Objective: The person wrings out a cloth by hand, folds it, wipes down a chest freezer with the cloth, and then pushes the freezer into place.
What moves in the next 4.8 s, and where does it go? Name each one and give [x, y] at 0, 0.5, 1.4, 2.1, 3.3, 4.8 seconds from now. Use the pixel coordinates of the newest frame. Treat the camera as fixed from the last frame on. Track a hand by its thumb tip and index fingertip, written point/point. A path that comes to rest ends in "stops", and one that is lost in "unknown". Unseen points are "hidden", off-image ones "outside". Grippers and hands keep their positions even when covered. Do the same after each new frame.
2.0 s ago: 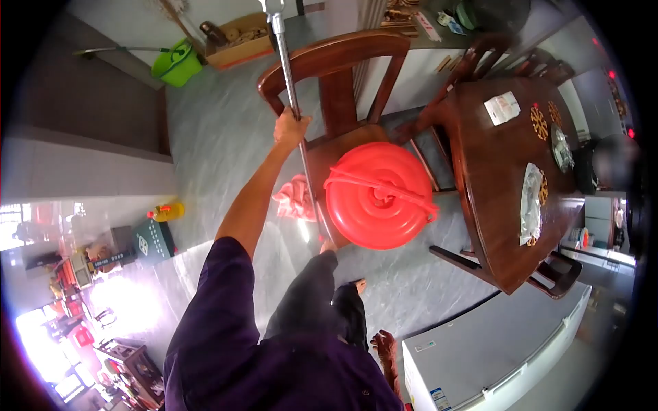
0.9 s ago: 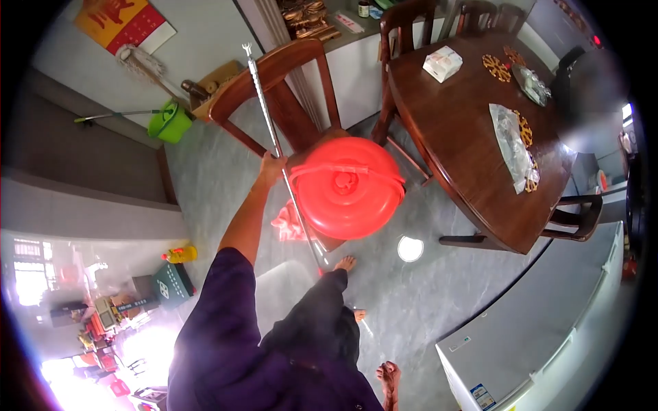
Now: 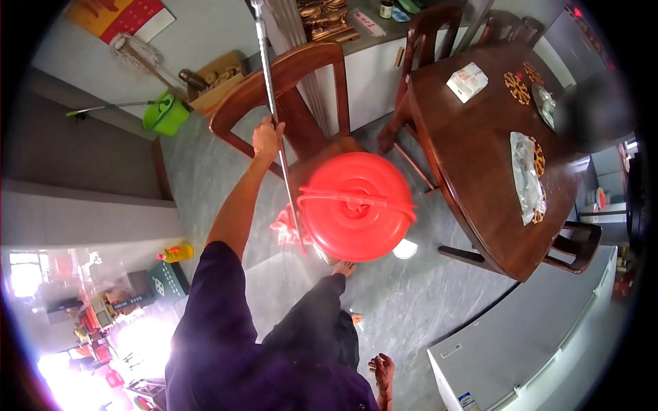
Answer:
metal pole with forked tip: [279, 139] [289, 144] [417, 306] stops
left hand: [283, 125]/[273, 126] [291, 135]/[280, 133] [327, 298]/[322, 301] [459, 407]/[461, 402] outside [521, 406]/[524, 401]
right hand: [376, 357]/[378, 354] [375, 359]/[377, 357] [372, 390]/[373, 393] outside outside outside

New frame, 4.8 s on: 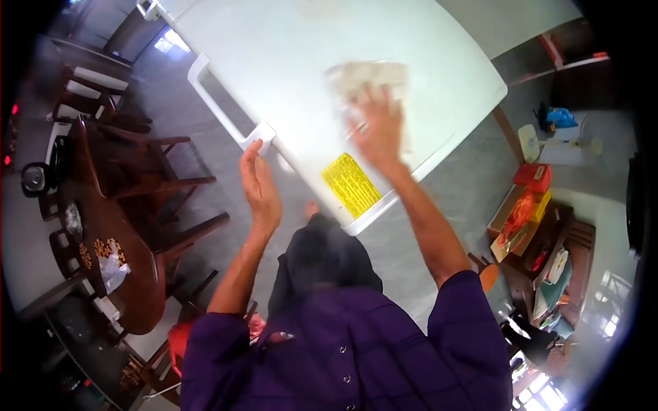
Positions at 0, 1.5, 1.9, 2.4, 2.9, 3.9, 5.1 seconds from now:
off-white cleaning cloth: [370, 98] [367, 132] [312, 49] [385, 34] [419, 126] [368, 33] [280, 58]
left hand: [257, 160]/[259, 141] [333, 145]/[349, 129] [290, 64]/[309, 54] [367, 19]/[371, 23] [392, 119]/[400, 118] [337, 19]/[351, 18] [231, 8]/[248, 4]
right hand: [350, 129]/[354, 103] [325, 152]/[343, 129] [279, 74]/[299, 52] [352, 38]/[369, 26] [377, 130]/[405, 123] [330, 35]/[355, 22] [303, 58]/[308, 43]

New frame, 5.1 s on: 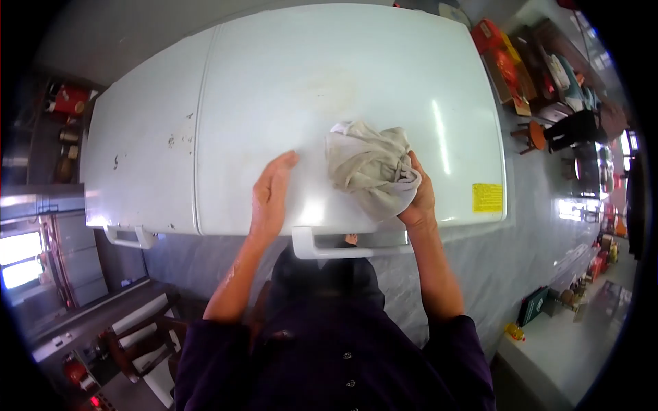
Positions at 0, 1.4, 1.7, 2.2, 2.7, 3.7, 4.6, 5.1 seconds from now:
off-white cleaning cloth: [372, 170] [276, 197] [293, 194] [297, 197] [262, 208] [289, 118] [258, 175] [228, 196]
left hand: [289, 170]/[287, 150] [254, 204]/[262, 169] [272, 178]/[283, 164] [251, 191]/[252, 176] [259, 208]/[254, 163] [279, 136]/[285, 114] [238, 203]/[253, 171] [223, 224]/[226, 193]
right hand: [409, 157]/[391, 140] [314, 171]/[307, 162] [334, 161]/[318, 149] [363, 166]/[340, 151] [242, 229]/[251, 194] [281, 140]/[288, 112] [249, 203]/[255, 180] [234, 221]/[228, 201]

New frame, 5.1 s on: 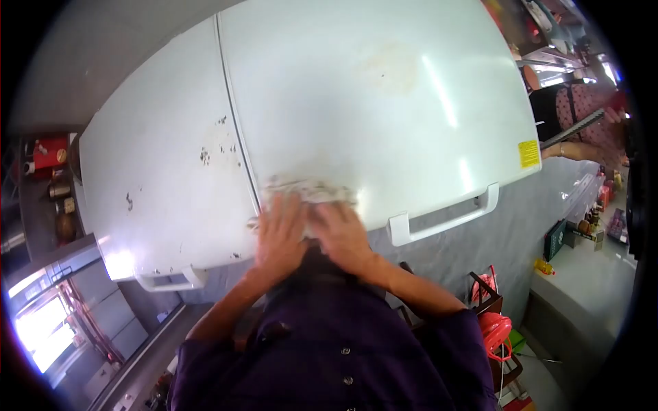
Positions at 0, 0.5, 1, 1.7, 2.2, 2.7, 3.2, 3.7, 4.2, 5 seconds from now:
off-white cleaning cloth: [305, 203] [345, 48] [227, 190] [193, 38] [195, 114] [207, 191] [152, 58] [128, 193] [165, 166] [206, 235]
left hand: [305, 236]/[303, 201] [329, 65]/[337, 42] [245, 232]/[225, 203] [194, 60]/[191, 40] [201, 141]/[196, 116] [211, 223]/[201, 193] [145, 74]/[146, 60] [137, 219]/[127, 198] [165, 190]/[160, 173] [208, 263]/[202, 243]
right hand: [321, 230]/[311, 210] [336, 65]/[342, 41] [248, 223]/[232, 203] [202, 53]/[195, 38] [214, 131]/[200, 115] [229, 220]/[211, 195] [153, 71]/[154, 55] [147, 207]/[131, 198] [183, 189]/[173, 169] [228, 264]/[206, 247]

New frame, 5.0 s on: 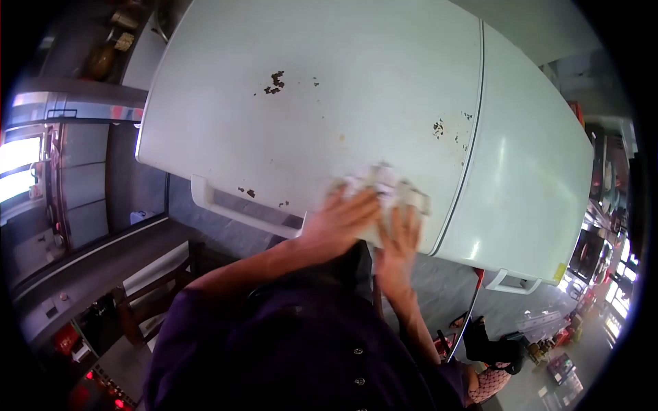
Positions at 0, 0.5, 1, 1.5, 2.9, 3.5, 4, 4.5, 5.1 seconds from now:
off-white cleaning cloth: [383, 200] [344, 132] [243, 121] [448, 218] [172, 149] [162, 60] [164, 55] [156, 79] [173, 34]
left hand: [359, 229]/[376, 207] [312, 154]/[334, 138] [215, 156]/[229, 131] [422, 233]/[446, 227] [170, 182]/[168, 164] [157, 79]/[158, 64] [154, 80]/[157, 63] [147, 108]/[149, 89] [167, 51]/[169, 40]
right hand: [382, 241]/[379, 214] [332, 170]/[341, 143] [237, 164]/[235, 140] [423, 244]/[444, 233] [184, 177]/[172, 164] [173, 80]/[162, 64] [168, 77]/[160, 63] [148, 100]/[144, 87] [173, 45]/[168, 37]

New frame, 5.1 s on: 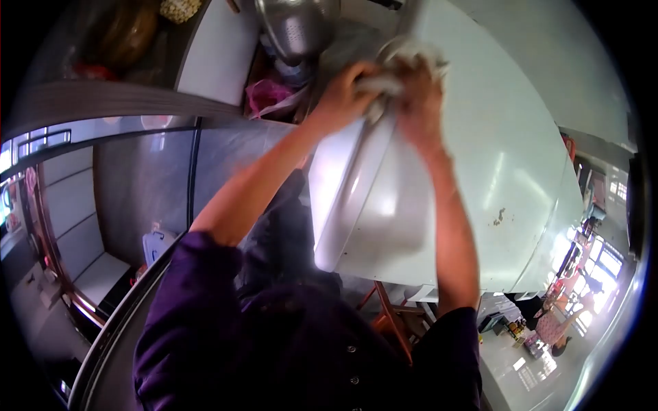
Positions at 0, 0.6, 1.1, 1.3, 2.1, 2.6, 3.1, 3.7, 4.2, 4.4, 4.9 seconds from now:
off-white cleaning cloth: [399, 74] [416, 252] [497, 130] [522, 122] [446, 294] [437, 270] [447, 232] [481, 118] [454, 68] [423, 148] [421, 72]
left hand: [375, 95]/[376, 72] [383, 281]/[402, 275] [471, 124]/[490, 124] [508, 126]/[520, 122] [468, 286]/[461, 271] [461, 256]/[452, 243] [453, 179]/[448, 158] [471, 128]/[489, 112] [428, 79]/[448, 63] [392, 182]/[417, 157] [400, 94]/[408, 67]
right hand: [395, 94]/[388, 71] [391, 284]/[404, 268] [477, 150]/[498, 133] [509, 139]/[518, 126] [463, 287]/[451, 279] [453, 282]/[448, 262] [480, 246]/[498, 238] [482, 125]/[498, 117] [446, 80]/[462, 63] [405, 184]/[432, 148] [416, 78]/[424, 59]

